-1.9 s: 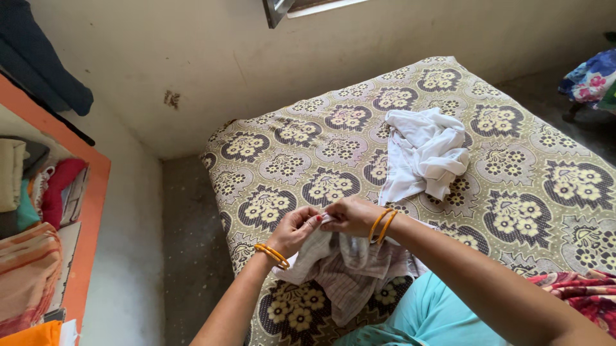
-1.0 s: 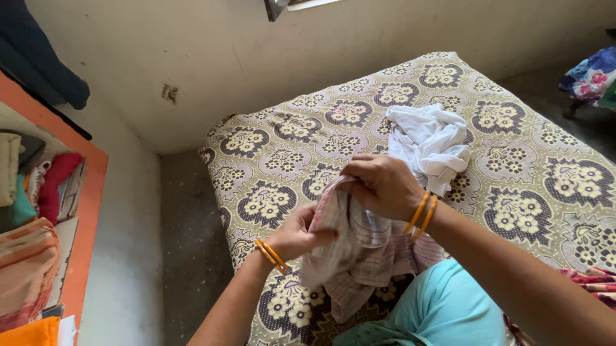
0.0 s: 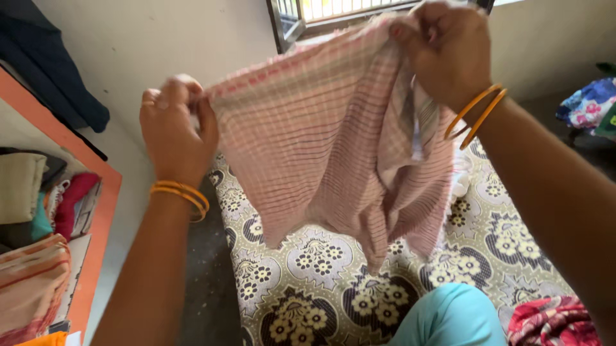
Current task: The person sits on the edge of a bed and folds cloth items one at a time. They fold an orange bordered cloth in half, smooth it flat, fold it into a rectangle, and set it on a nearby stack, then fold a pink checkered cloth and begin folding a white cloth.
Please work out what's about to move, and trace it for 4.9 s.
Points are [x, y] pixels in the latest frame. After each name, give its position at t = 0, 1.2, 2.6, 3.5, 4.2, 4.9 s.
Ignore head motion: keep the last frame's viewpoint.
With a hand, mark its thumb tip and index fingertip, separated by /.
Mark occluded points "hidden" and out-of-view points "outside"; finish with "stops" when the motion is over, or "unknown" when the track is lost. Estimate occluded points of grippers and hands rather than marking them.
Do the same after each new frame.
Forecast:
pink checkered cloth: [337, 139] [351, 176] [309, 162] [332, 295] [328, 299] [323, 298]
left hand: [203, 98]/[197, 94] [237, 167]/[257, 134] [125, 88]/[104, 90] [322, 243]/[320, 242] [314, 238]/[312, 238] [308, 252]/[315, 237]
right hand: [394, 26]/[417, 41] [390, 60]/[402, 61] [393, 67]/[400, 71] [322, 241]/[322, 237] [314, 253]/[313, 240] [316, 255]/[311, 251]

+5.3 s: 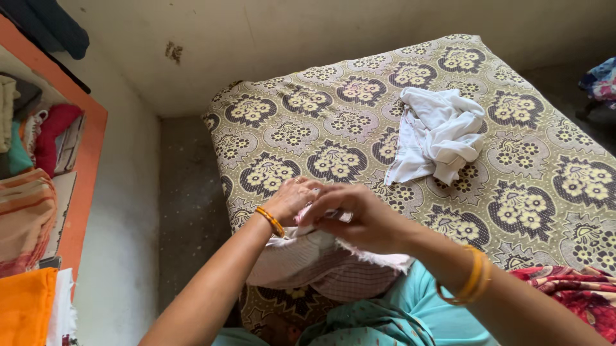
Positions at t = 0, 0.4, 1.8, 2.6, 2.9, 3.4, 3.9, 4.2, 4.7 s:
pink checkered cloth: [322, 261] [353, 232] [333, 88] [358, 149] [358, 167] [363, 125] [372, 82] [363, 80] [348, 129]
left hand: [305, 220]/[317, 208] [321, 213]/[328, 210] [177, 2]/outside [363, 32]/[375, 9] [346, 51]/[351, 22] [298, 93]/[296, 82] [250, 34]/[249, 28] [260, 28]/[245, 26] [236, 38]/[243, 36]
right hand: [317, 226]/[305, 224] [402, 138]/[396, 132] outside [374, 7]/outside [368, 7]/outside outside outside outside outside

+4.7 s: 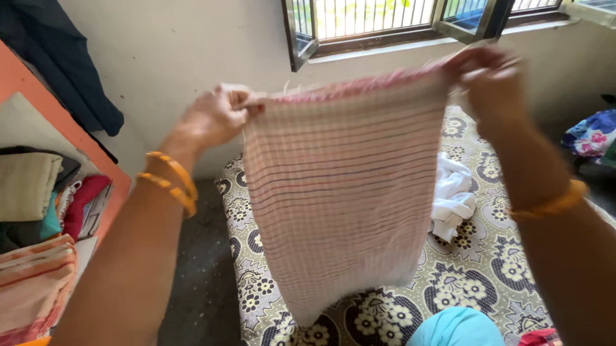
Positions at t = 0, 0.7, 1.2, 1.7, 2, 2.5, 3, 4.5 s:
pink checkered cloth: [345, 187] [335, 149] [344, 280] [334, 264] [327, 242] [328, 239] [325, 242] [329, 260]
left hand: [248, 114]/[254, 112] [251, 151]/[253, 160] outside [281, 299]/[284, 303] [270, 213]/[266, 203] [297, 297]/[281, 281] [288, 288]/[289, 290] [305, 298]/[309, 285]
right hand: [466, 76]/[455, 62] [446, 116]/[454, 125] [463, 296]/[462, 295] [408, 252]/[402, 256] [372, 192]/[377, 180] [369, 284]/[376, 265] [368, 268]/[369, 273] [343, 281]/[339, 271]

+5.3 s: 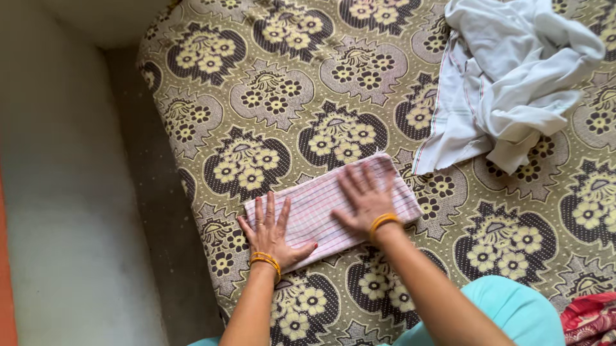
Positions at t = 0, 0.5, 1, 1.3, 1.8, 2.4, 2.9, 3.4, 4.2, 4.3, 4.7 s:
pink checkered cloth: [327, 210] [327, 209] [320, 200] [322, 207] [291, 228] [7, 297] outside outside outside outside hidden
left hand: [314, 248]/[288, 199] [319, 245]/[283, 197] [277, 236]/[272, 237] [269, 242]/[268, 239] [229, 258]/[224, 251] outside outside outside [162, 225]/[149, 190] [199, 206]/[191, 171] [321, 170]/[326, 131]
right hand: [332, 211]/[341, 174] [357, 190]/[368, 156] [373, 204]/[399, 188] [385, 228]/[391, 215] [344, 246]/[341, 240] outside/[73, 331] outside/[110, 344] [103, 319]/[83, 278] [218, 221]/[224, 173] [253, 203]/[264, 157] [375, 162]/[396, 127]

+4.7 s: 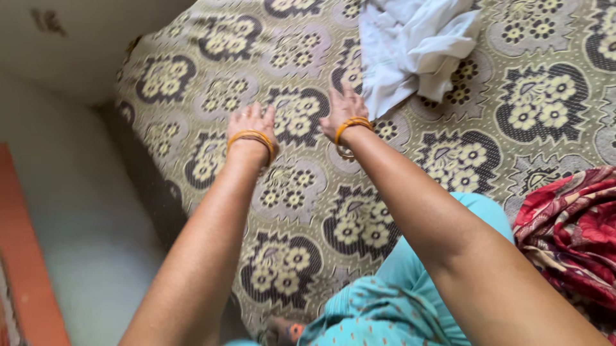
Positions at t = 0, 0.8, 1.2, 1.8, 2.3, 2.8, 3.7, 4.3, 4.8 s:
white cloth with thin border stripes: [416, 43] [364, 38] [249, 173] [246, 203] [246, 210] [263, 217] [217, 180] [218, 95] [266, 105]
left hand: [271, 137]/[268, 103] [298, 128]/[285, 97] [206, 133]/[191, 125] [165, 105]/[158, 95] [186, 138]/[176, 136] [155, 111]/[162, 106] [71, 99]/[80, 106] [51, 95]/[44, 88] outside
right hand: [320, 122]/[331, 87] [299, 70]/[290, 72] [173, 71]/[163, 72] [158, 97]/[151, 80] [133, 102]/[164, 91] [167, 119]/[181, 96] [113, 27]/[125, 26] outside outside

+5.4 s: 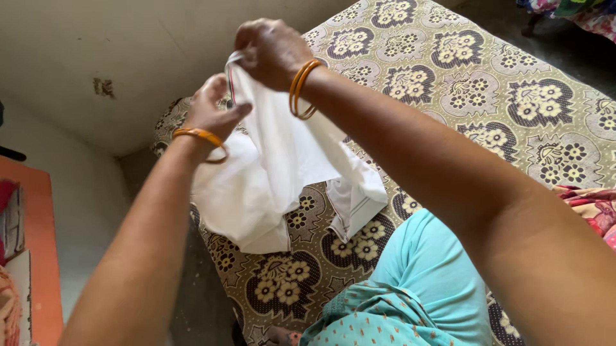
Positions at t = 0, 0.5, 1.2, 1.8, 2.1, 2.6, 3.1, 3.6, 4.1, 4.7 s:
white cloth with thin border stripes: [279, 168] [285, 165] [282, 138] [288, 167] [284, 184] [281, 161] [284, 144] [273, 156] [267, 115] [315, 116]
left hand: [249, 108]/[237, 79] [229, 93]/[230, 97] [168, 83]/[178, 90] [211, 108]/[218, 111] [241, 88]/[244, 86] [227, 117]/[233, 100] [166, 93]/[174, 88] [223, 77]/[222, 72] [150, 126]/[154, 124] [108, 155]/[112, 153]
right hand: [235, 53]/[242, 51] [326, 54]/[313, 48] [313, 8]/[317, 21] [303, 28]/[291, 30] [232, 98]/[258, 105] [261, 22]/[269, 32] outside [227, 48]/[239, 53] outside outside

